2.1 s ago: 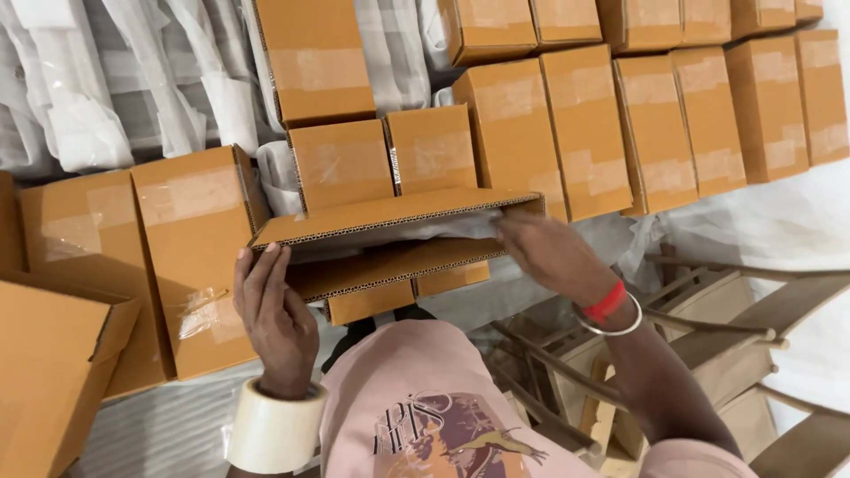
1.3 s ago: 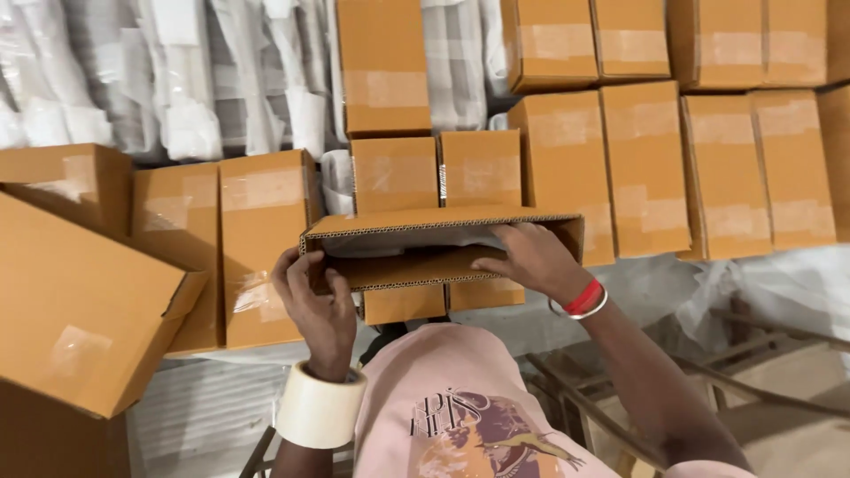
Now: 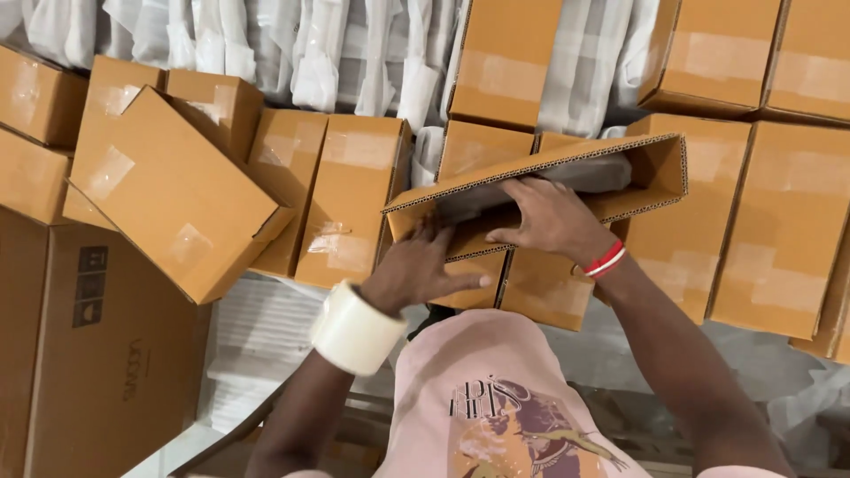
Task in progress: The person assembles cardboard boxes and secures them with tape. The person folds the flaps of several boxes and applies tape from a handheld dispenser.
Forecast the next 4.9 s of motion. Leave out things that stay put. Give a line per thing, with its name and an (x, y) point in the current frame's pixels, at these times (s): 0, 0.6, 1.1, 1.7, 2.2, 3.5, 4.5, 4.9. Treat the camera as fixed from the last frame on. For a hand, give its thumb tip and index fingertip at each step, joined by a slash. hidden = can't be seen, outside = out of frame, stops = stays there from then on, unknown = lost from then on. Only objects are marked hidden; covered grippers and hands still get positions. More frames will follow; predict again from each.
slim cardboard box: (534, 197) (491, 212) (481, 204) (494, 186) (499, 192) (518, 180) (469, 178) (473, 181)
roll of clear tape: (356, 329) (378, 322) (394, 307) (387, 246) (384, 253) (416, 254) (359, 262) (359, 257)
flat foam-wrapped panel: (531, 186) (527, 191) (506, 191) hidden hidden hidden hidden hidden
left hand: (484, 281)/(446, 221) (494, 234)/(472, 192) (511, 227)/(470, 178) (503, 199)/(490, 189) (490, 237)/(516, 191) (505, 223)/(516, 203) (447, 212)/(425, 149) (444, 220)/(430, 153)
right hand: (490, 239)/(502, 185) (602, 194)/(650, 180) (556, 204)/(577, 196) (575, 182)/(610, 158) (590, 167)/(613, 138) (529, 207)/(528, 165) (494, 210)/(500, 135) (499, 219)/(505, 144)

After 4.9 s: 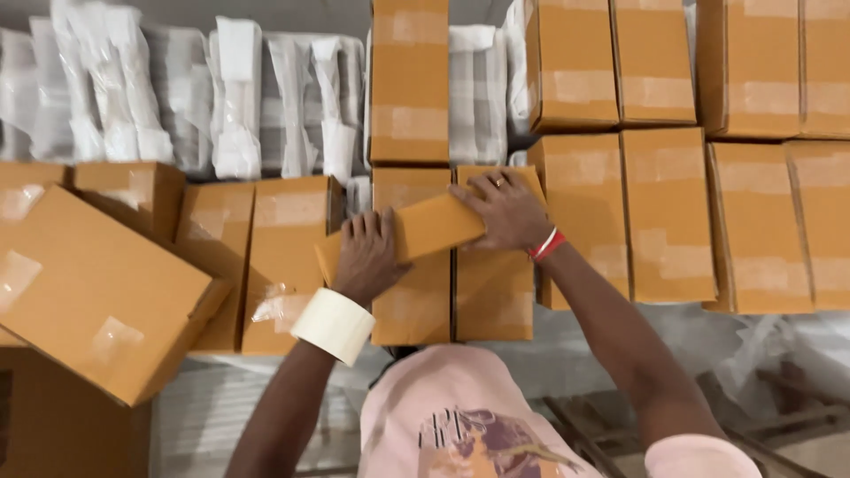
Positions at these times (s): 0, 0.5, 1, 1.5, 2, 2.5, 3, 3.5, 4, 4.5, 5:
slim cardboard box: (430, 227) (437, 224) (419, 242) (419, 242) (419, 242) (419, 242) (406, 251) (404, 250) (412, 248) (395, 243) (409, 238)
roll of clear tape: (333, 325) (322, 327) (453, 175) (462, 176) (468, 198) (502, 255) (500, 245) (496, 244) (495, 241) (508, 231) (499, 266)
left hand: (411, 270)/(384, 211) (417, 281)/(383, 209) (507, 129)/(509, 126) (421, 150)/(418, 141) (461, 159)/(458, 169) (446, 142)/(439, 151) (461, 182)/(435, 162) (475, 212)/(476, 198) (477, 186)/(475, 198) (468, 271)/(445, 193) (461, 253)/(443, 197)
right hand: (462, 259)/(452, 189) (518, 184)/(498, 150) (451, 221)/(486, 170) (451, 215)/(490, 174) (480, 220)/(486, 180) (503, 251)/(507, 220) (496, 228)/(503, 209) (498, 240)/(507, 218) (495, 233)/(502, 213) (505, 214)/(531, 197) (497, 269)/(493, 264)

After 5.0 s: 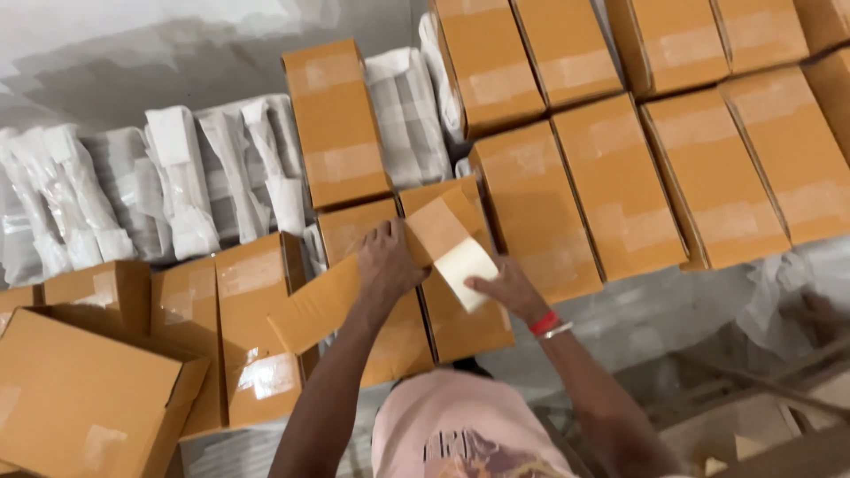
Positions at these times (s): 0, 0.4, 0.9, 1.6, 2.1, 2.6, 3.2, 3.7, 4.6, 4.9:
slim cardboard box: (372, 272) (386, 270) (405, 276) (405, 276) (387, 275) (408, 284) (412, 273) (411, 266) (403, 266) (394, 279)
roll of clear tape: (469, 274) (470, 273) (483, 275) (491, 309) (479, 350) (469, 299) (416, 288) (456, 251) (421, 308) (455, 302)
left hand: (431, 269)/(397, 219) (441, 274)/(406, 219) (502, 290)/(497, 263) (484, 274)/(487, 273) (464, 262)/(468, 235) (453, 232)/(430, 199) (434, 210)/(422, 207) (444, 208)/(430, 199) (408, 192)/(405, 198) (358, 251)/(352, 235)
right hand: (466, 279)/(465, 271) (464, 270)/(462, 257) (475, 264)/(472, 252) (492, 279)/(492, 270) (474, 331)/(468, 329) (484, 291)/(479, 276) (440, 272)/(433, 271) (480, 242)/(474, 234) (435, 284)/(428, 281) (458, 285)/(451, 273)

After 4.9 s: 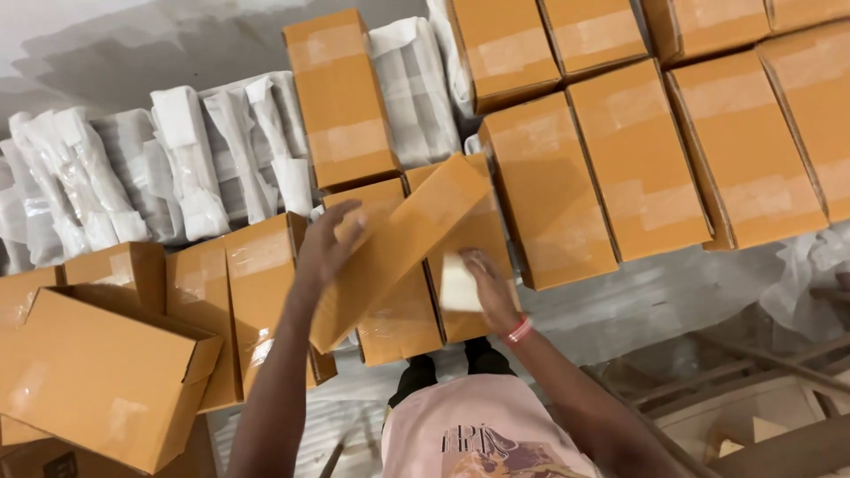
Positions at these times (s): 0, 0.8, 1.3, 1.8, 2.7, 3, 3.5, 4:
slim cardboard box: (401, 252) (345, 235) (384, 233) (394, 231) (403, 210) (411, 208) (415, 211) (400, 204)
roll of clear tape: (461, 283) (382, 310) (375, 306) (386, 307) (376, 304) (391, 301) (388, 297) (398, 316)
left hand: (367, 222)/(363, 207) (304, 227)/(303, 235) (342, 249)/(333, 245) (347, 247)/(362, 231) (351, 295)/(311, 252) (352, 297)/(317, 259) (360, 301)/(314, 244) (404, 299)/(412, 290)
right hand: (465, 266)/(459, 254) (361, 317)/(362, 285) (373, 296)/(380, 275) (392, 308)/(395, 283) (361, 307)/(372, 295) (382, 308)/(388, 296) (370, 289)/(381, 275) (405, 309)/(406, 278)

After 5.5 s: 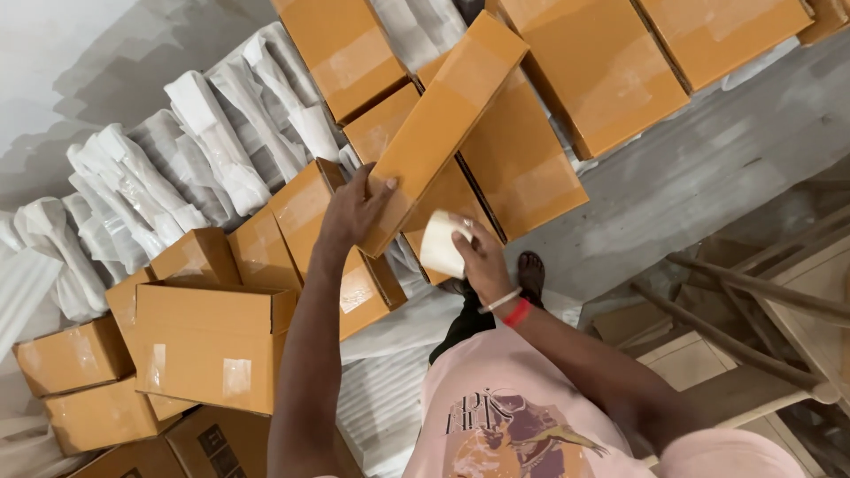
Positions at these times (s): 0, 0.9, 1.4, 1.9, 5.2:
slim cardboard box: (442, 130) (451, 135) (455, 134) (492, 159) outside
roll of clear tape: (446, 244) (410, 256) (426, 238) (483, 276) hidden
left hand: (394, 179)/(372, 164) (397, 178)/(376, 164) (411, 181)/(387, 166) (397, 190)/(403, 196) (434, 384)/(443, 382)
right hand: (454, 232)/(449, 218) (425, 242)/(419, 241) (451, 218)/(440, 215) (496, 249)/(482, 245) unknown

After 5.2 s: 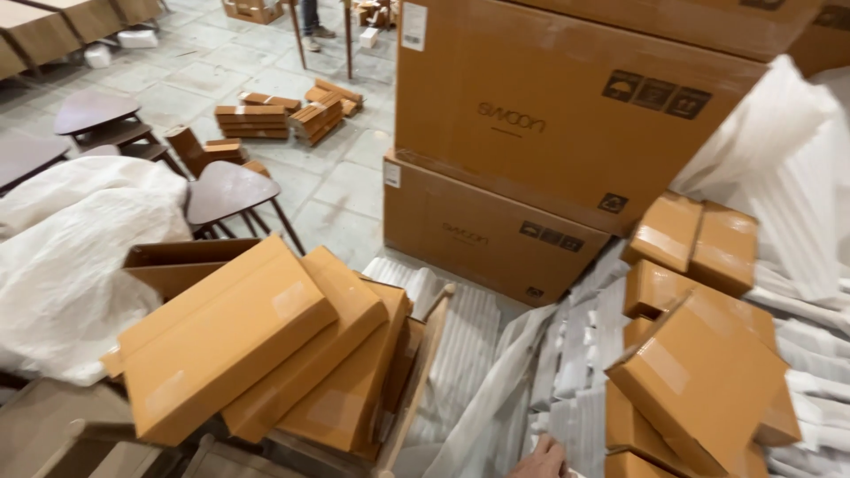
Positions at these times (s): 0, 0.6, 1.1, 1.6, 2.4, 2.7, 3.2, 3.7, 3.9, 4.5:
roll of clear tape: hidden hidden (484, 367) (504, 367) (642, 345) (648, 341) (660, 343) (635, 300) (625, 314) (655, 304)
slim open-ended cardboard box: (701, 382) (701, 382) (701, 382) (660, 343) (794, 395) (796, 465) outside (723, 359) (722, 349) (739, 356)

